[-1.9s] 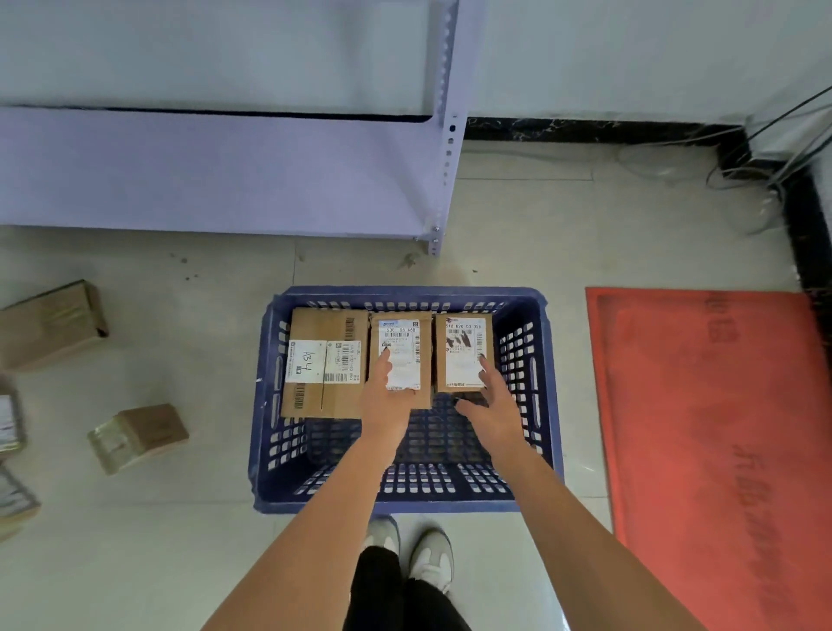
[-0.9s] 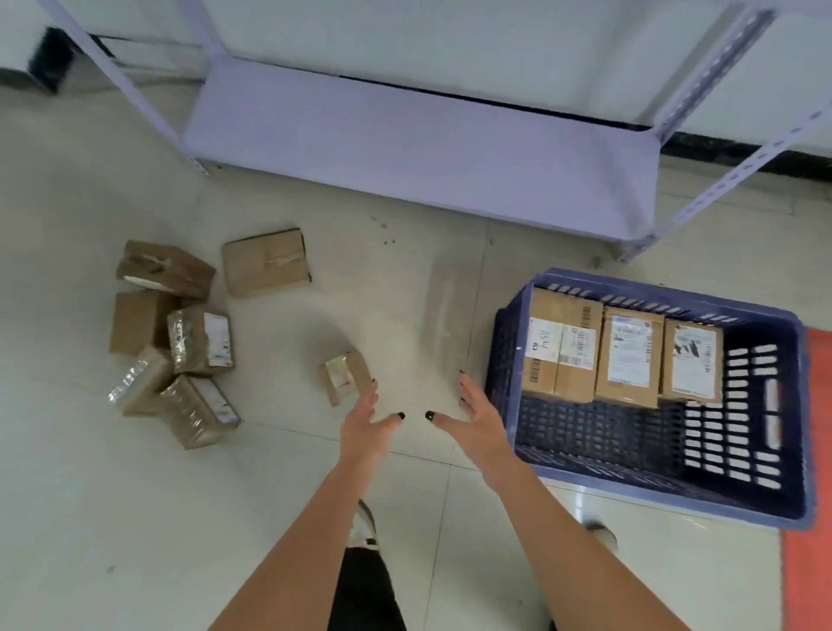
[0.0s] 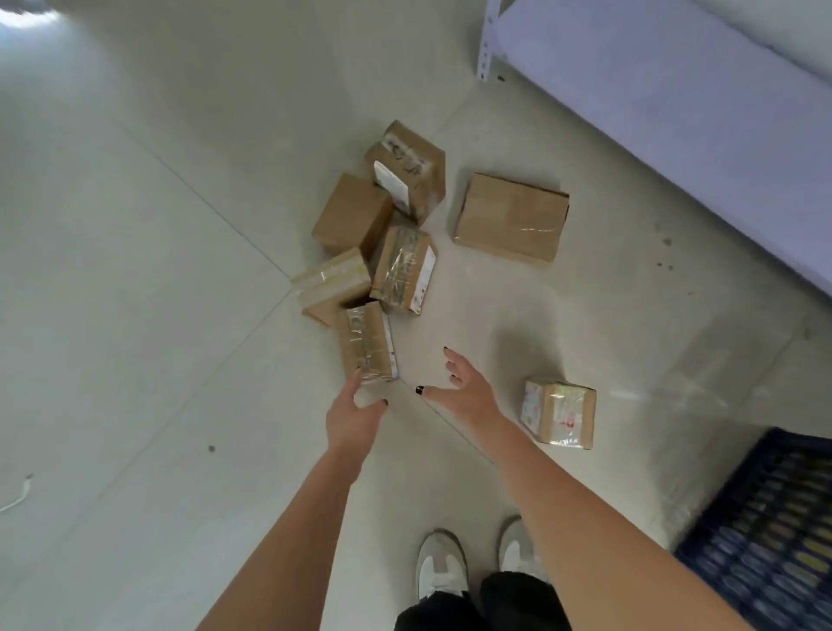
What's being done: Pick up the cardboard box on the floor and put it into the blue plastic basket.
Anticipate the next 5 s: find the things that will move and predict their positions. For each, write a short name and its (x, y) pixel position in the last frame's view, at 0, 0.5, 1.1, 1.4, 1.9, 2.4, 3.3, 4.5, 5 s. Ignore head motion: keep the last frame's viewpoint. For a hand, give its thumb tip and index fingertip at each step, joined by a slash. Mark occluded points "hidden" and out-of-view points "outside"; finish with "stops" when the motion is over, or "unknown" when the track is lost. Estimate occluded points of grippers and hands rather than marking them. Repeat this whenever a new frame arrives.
taped cardboard box with blue-marked white label: (367, 343) (365, 337) (434, 337) (587, 382) outside outside outside outside outside
left hand: (380, 401)/(359, 368) (373, 371)/(361, 354) (476, 401)/(413, 354) (609, 441)/(571, 382) outside outside outside outside outside
right hand: (416, 389)/(441, 348) (372, 374)/(371, 348) (465, 415)/(469, 360) (683, 447)/(712, 390) outside outside outside outside outside

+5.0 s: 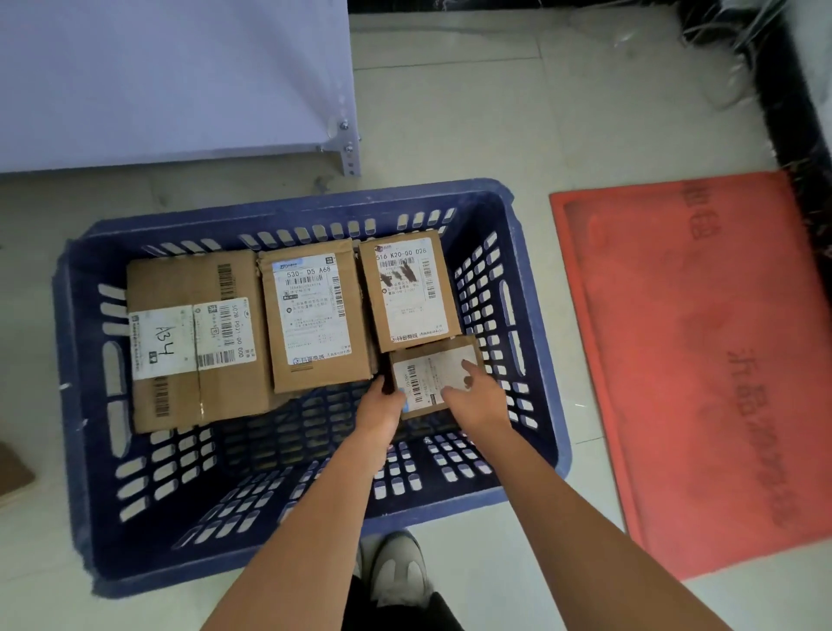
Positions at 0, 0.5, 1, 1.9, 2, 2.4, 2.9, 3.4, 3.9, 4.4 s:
taped cardboard box with blue-marked white label: (435, 375) (452, 372) stops
cardboard box with scribbled tape and label: outside outside outside outside outside outside outside outside outside (217, 243)
left hand: (402, 393)/(386, 374) (190, 378)/(162, 297) outside outside outside outside outside outside outside (160, 308)/(76, 233)
right hand: (447, 390)/(463, 360) (217, 389)/(272, 301) outside outside outside outside outside outside outside (263, 257)/(277, 240)

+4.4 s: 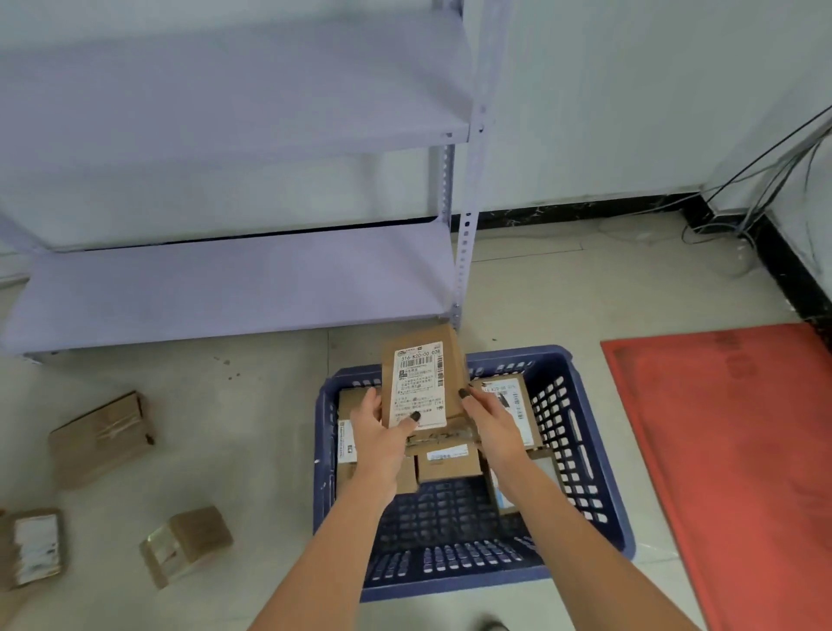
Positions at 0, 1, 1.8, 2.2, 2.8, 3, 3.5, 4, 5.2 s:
cardboard box with scribbled tape and label: (425, 388) (494, 473) (536, 516) (526, 493) (525, 488) (527, 487) (535, 483) stops
left hand: (415, 419)/(376, 384) (465, 503)/(464, 445) (513, 508)/(487, 478) (508, 510)/(487, 475) (509, 503)/(490, 476) (499, 507)/(475, 478) (405, 505)/(377, 466) (120, 578)/(106, 542) (9, 587)/outside
right hand: (461, 398)/(459, 389) (518, 496)/(546, 454) (574, 537)/(598, 498) (556, 509)/(578, 475) (556, 502)/(568, 473) (552, 495)/(552, 481) (433, 489)/(459, 458) (147, 557)/(196, 501) (16, 547)/outside

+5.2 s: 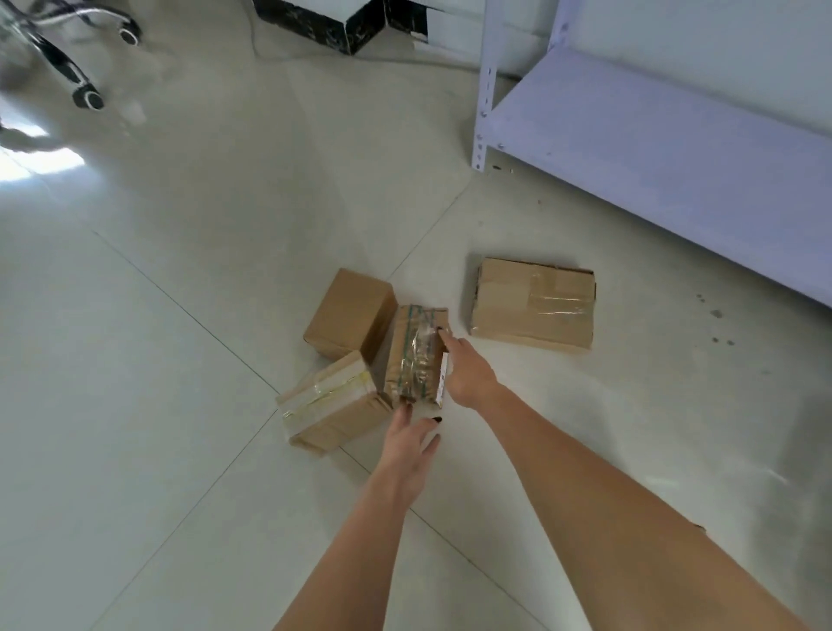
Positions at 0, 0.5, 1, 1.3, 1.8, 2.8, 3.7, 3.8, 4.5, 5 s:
cardboard box with green-striped tape: (417, 354) (418, 341) (507, 350) (700, 400) outside outside outside outside outside outside
left hand: (438, 423)/(405, 398) (463, 396)/(436, 386) (538, 415)/(494, 366) (827, 515)/(754, 386) outside unknown
right hand: (453, 377)/(443, 323) (445, 309)/(441, 286) (606, 381)/(601, 330) outside outside unknown

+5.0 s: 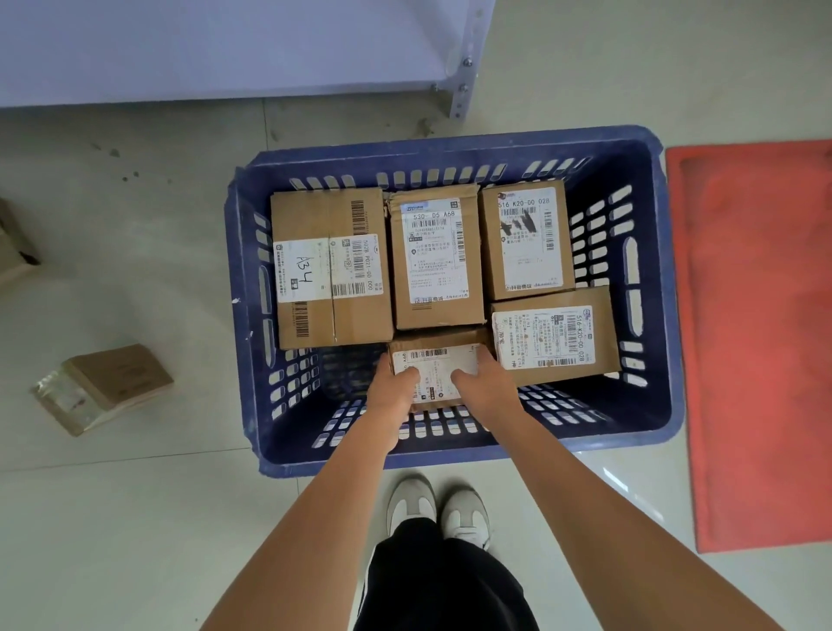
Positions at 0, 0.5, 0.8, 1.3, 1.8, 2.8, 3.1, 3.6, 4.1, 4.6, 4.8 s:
small cardboard box with handwritten number: (101, 388) (101, 388) (101, 388) (101, 388) (101, 388) outside outside (63, 385) (198, 371) (323, 371) (376, 383)
left hand: (412, 375)/(408, 355) (413, 369)/(409, 354) (408, 380)/(389, 358) (230, 409)/(219, 342) outside outside outside outside (156, 396)/(176, 351) (291, 394)/(218, 320) (343, 409)/(294, 331)
right hand: (454, 371)/(477, 342) (456, 374)/(469, 346) (455, 392)/(464, 360) (274, 417)/(295, 352) outside/(12, 402) outside outside (49, 423)/(123, 387) (227, 378)/(285, 341) (383, 374)/(421, 348) (413, 407)/(448, 350)

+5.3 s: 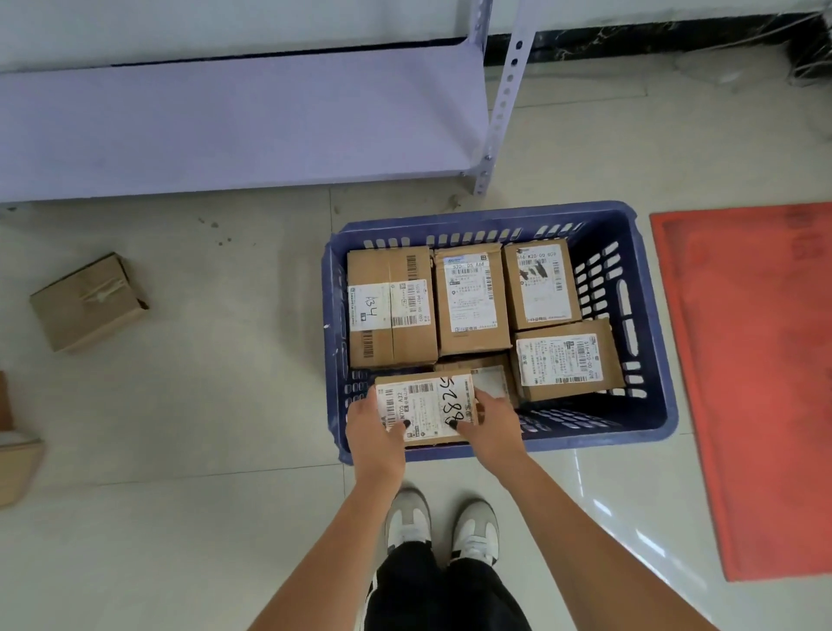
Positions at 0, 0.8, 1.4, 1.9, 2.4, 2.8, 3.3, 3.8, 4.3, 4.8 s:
small cardboard box with handwritten number: (425, 407) (403, 400) stops
cardboard box with pale yellow-lined tape: (18, 468) (18, 468) (18, 468) (18, 468) (18, 468) (18, 468) (6, 458) (78, 398) (245, 349) (383, 339)
left hand: (399, 417)/(382, 389) (384, 395)/(380, 382) (372, 401)/(366, 375) (51, 398)/(55, 372) outside outside outside outside (132, 380)/(129, 345) (328, 376)/(312, 330)
right hand: (455, 422)/(461, 391) (424, 413)/(432, 388) (405, 410)/(416, 374) (88, 396)/(148, 348) outside outside outside outside/(21, 381) (199, 356)/(233, 343) (399, 349)/(423, 310)

